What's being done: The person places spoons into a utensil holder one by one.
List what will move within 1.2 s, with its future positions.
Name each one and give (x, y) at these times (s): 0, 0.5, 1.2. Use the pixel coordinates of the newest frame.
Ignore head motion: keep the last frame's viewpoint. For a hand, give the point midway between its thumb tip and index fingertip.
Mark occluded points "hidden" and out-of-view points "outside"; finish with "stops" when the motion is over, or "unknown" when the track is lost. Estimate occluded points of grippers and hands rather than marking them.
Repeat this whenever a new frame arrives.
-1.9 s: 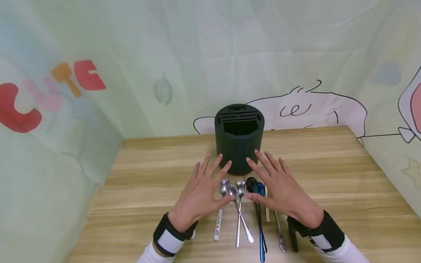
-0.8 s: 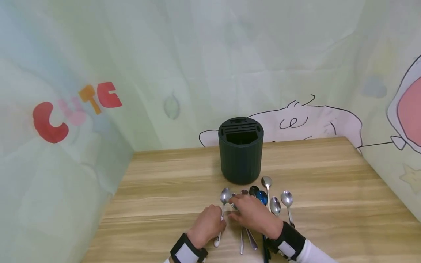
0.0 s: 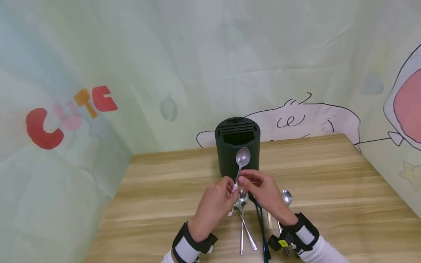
spoon with white patterned handle: (237, 181) (244, 179) (240, 147)
left hand: (228, 189) (235, 182) (231, 152)
right hand: (231, 177) (237, 172) (232, 144)

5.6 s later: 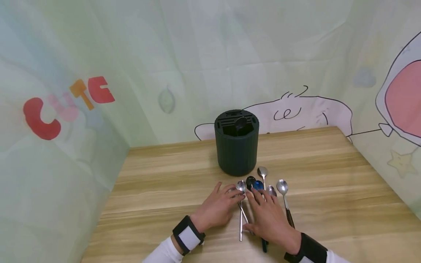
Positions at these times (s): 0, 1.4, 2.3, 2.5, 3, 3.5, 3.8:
silver spoon with oval bowl: (243, 211) (238, 205) (235, 188) (236, 187) (238, 183) (237, 160) (238, 147)
left hand: (231, 203) (228, 183) (229, 188) (230, 187) (232, 184) (230, 164) (230, 150)
right hand: (236, 208) (237, 209) (231, 201) (231, 186) (230, 178) (230, 154) (231, 141)

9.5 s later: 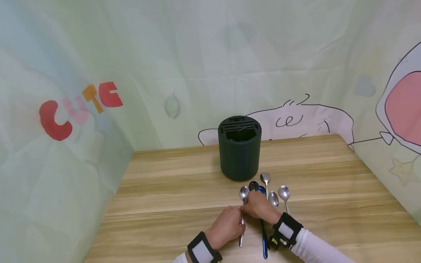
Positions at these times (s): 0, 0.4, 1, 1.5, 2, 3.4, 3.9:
silver spoon with slim straight handle: (243, 215) (242, 217) (238, 204) (240, 197) (241, 192) (247, 165) (246, 148)
left hand: (232, 225) (232, 227) (230, 213) (232, 208) (234, 204) (238, 173) (238, 155)
right hand: (235, 209) (234, 209) (231, 196) (229, 184) (231, 181) (238, 156) (238, 142)

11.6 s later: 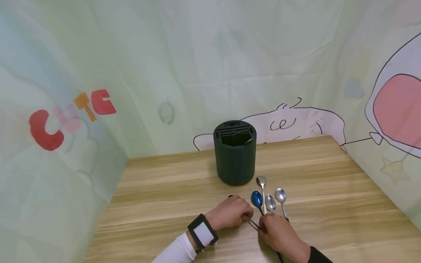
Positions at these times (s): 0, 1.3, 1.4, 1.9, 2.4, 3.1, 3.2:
black spoon: (253, 224) (250, 197) (249, 196) (248, 198) (246, 198) (243, 181) (242, 177)
left hand: (240, 216) (239, 187) (240, 189) (240, 191) (240, 194) (235, 180) (235, 177)
right hand: (251, 230) (243, 205) (242, 204) (239, 207) (238, 186) (233, 172) (233, 169)

